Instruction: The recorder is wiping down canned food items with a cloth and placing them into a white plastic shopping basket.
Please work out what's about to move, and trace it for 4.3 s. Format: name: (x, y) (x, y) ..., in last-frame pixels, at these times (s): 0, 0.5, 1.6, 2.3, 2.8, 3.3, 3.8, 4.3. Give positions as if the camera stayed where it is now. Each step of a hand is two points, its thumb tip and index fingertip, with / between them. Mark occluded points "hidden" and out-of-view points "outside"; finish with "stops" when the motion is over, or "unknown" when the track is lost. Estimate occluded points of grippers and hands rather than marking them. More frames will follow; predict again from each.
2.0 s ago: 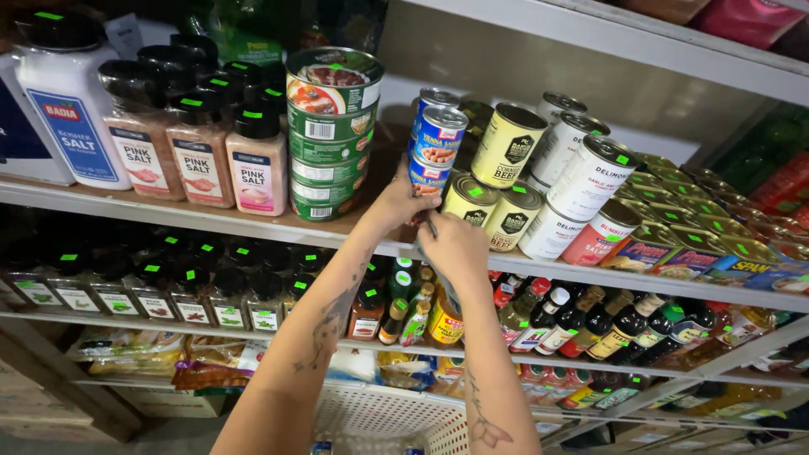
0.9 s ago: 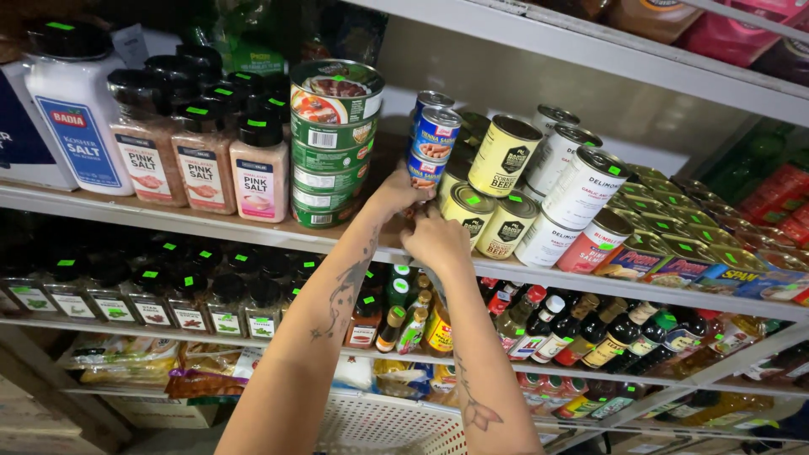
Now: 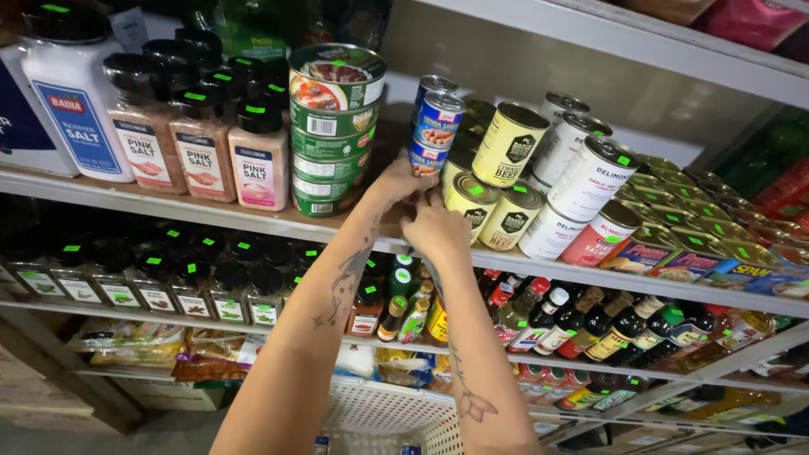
gray cleaning cloth: (427, 265) hidden hidden (370, 445) (382, 371) (386, 384) (423, 349) (374, 372)
stack of blue Vienna sausage cans: (429, 155) (383, 200) stops
blue Vienna sausage can: hidden hidden hidden (355, 445) (359, 366) (366, 350) (384, 354) (360, 349)
left hand: (437, 181)/(419, 157) (422, 209)/(413, 173) outside outside/(350, 416) (371, 379)/(356, 347) (382, 370)/(365, 332) (396, 378)/(381, 326) (388, 365)/(377, 324)
right hand: (405, 219)/(418, 200) (405, 226)/(414, 226) outside outside/(365, 407) (371, 384)/(365, 357) (402, 362)/(397, 345) (413, 315)/(418, 295) (387, 369)/(386, 342)

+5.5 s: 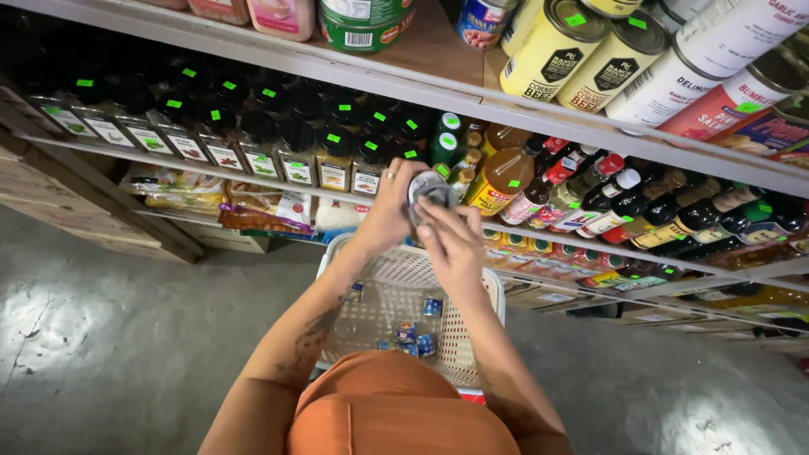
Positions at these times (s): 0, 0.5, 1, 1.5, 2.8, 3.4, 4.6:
gray cleaning cloth: (431, 202) (442, 183) (428, 246) (442, 185) (444, 190) (429, 206) (440, 209)
blue Vienna sausage can: (425, 195) (427, 204) (436, 194) hidden (432, 211) hidden (426, 194)
left hand: (432, 216)/(425, 171) (439, 224)/(428, 176) (450, 211)/(429, 164) (424, 191)/(422, 176) (439, 232)/(441, 186) (438, 213)/(437, 175) (430, 208)/(430, 166)
right hand: (423, 223)/(426, 210) (437, 204)/(436, 186) (471, 183)/(443, 173) (452, 202)/(460, 176) (450, 194)/(454, 181) (424, 217)/(442, 192) (444, 214)/(448, 213)

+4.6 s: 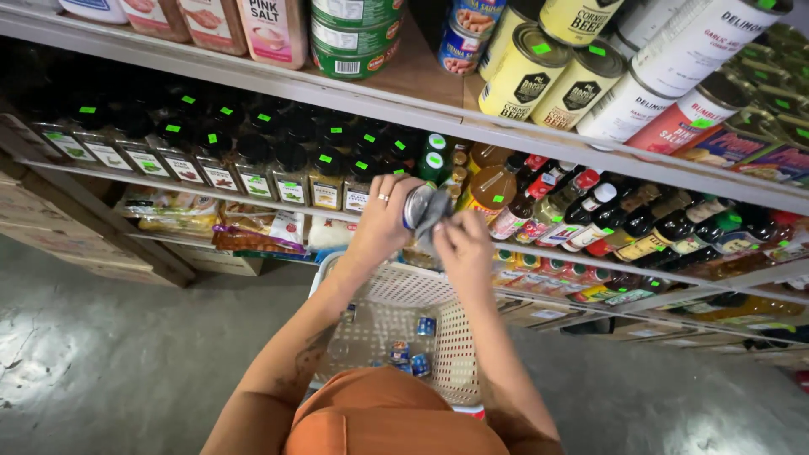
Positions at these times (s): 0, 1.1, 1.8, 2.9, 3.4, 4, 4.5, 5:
gray cleaning cloth: (432, 221) (437, 214) (490, 120) (485, 130) (478, 143) (469, 215) (375, 346) (363, 351)
blue Vienna sausage can: (418, 207) (414, 202) (480, 41) (467, 67) (469, 62) hidden hidden hidden
blue Vienna sausage can: hidden hidden hidden (332, 356) (332, 356) hidden hidden (346, 334)
left hand: (423, 221)/(422, 181) (429, 200)/(432, 190) (486, 81)/(479, 8) (463, 90)/(440, 55) (466, 91)/(442, 23) (429, 222)/(437, 189) (342, 320)/(330, 318) (359, 334)/(352, 325)
right hand: (436, 226)/(440, 225) (435, 215)/(451, 197) (493, 98)/(518, 55) (482, 110)/(494, 64) (483, 109)/(498, 63) (468, 202)/(482, 176) (371, 320)/(370, 323) (361, 324)/(367, 326)

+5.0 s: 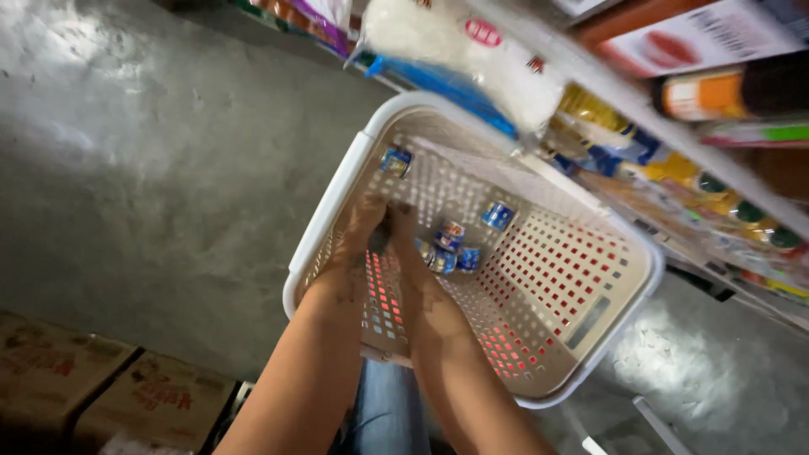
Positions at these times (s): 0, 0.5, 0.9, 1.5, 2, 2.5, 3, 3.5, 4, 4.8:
gray cleaning cloth: (382, 233) (489, 272) outside outside (711, 450) outside (708, 377) (683, 426) outside (677, 391)
blue Vienna sausage can: (369, 209) (476, 253) outside hidden hidden hidden hidden hidden hidden hidden
left hand: (384, 210)/(379, 195) (460, 265)/(469, 200) (640, 314)/(746, 235) (770, 391)/outside outside (788, 430)/outside outside outside (732, 354)/outside outside
right hand: (391, 201)/(397, 203) (526, 242)/(529, 219) (721, 410)/(795, 374) outside outside outside outside outside outside outside

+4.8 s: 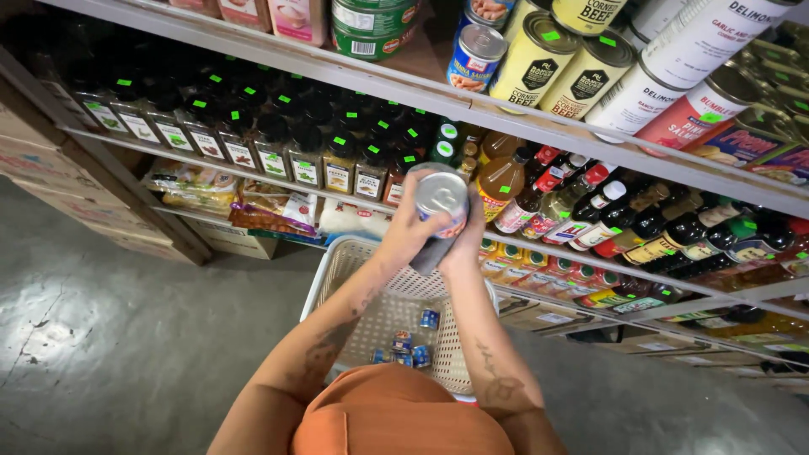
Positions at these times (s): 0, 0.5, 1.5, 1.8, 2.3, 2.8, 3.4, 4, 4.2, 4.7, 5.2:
gray cleaning cloth: (432, 250) (436, 187) (422, 258) (432, 270) (504, 184) (493, 126) (484, 139) (480, 142) (477, 144) (477, 158) (462, 193)
blue Vienna sausage can: (441, 202) (426, 196) (429, 190) (455, 209) (544, 138) outside outside outside outside (488, 20) (488, 20)
left hand: (451, 218)/(436, 176) (433, 210)/(421, 165) (441, 203)/(432, 174) (468, 238)/(449, 178) (496, 169)/(470, 96) (507, 45)/outside (500, 33)/(471, 2) (503, 35)/(464, 9) (501, 38)/(464, 13) (494, 46)/outside (411, 200)/(404, 174)
right hand: (475, 192)/(449, 179) (448, 198)/(450, 182) (457, 205)/(466, 169) (474, 212)/(456, 202) (488, 161)/(512, 136) (484, 90)/(515, 46) (479, 96)/(502, 54) (476, 95)/(492, 61) (474, 96)/(492, 61) (470, 107)/(490, 70) (443, 194)/(459, 170)

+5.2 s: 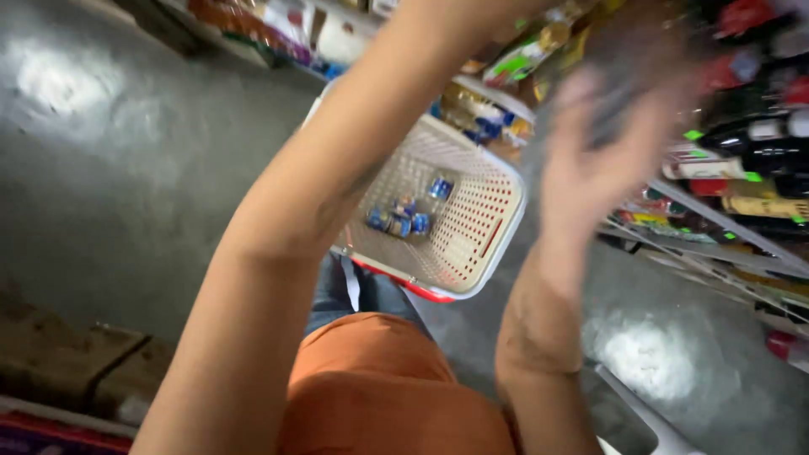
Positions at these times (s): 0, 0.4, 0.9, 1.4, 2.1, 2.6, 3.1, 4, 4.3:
gray cleaning cloth: (613, 95) (428, 253) (400, 256) (406, 248) (488, 148) (555, 129) (530, 180) (633, 108) (613, 155)
blue Vienna sausage can: (384, 239) (384, 239) (388, 232) (391, 235) (476, 149) (552, 97) (583, 137) (579, 137) (582, 116)
left hand: (501, 72)/(504, 20) (410, 196)/(405, 185) (394, 223)/(390, 224) (398, 232)/(391, 233) (473, 166)/(476, 110) (514, 134)/(534, 23) (564, 154)/(562, 54) (541, 161)/(581, 48) (556, 79)/(557, 36)
right hand: (576, 85)/(633, 47) (422, 216)/(420, 216) (398, 229)/(403, 225) (400, 221)/(405, 221) (479, 143)/(497, 121) (540, 159)/(554, 146) (665, 62)/(635, 30) (570, 139)/(603, 85) (646, 145)/(649, 113)

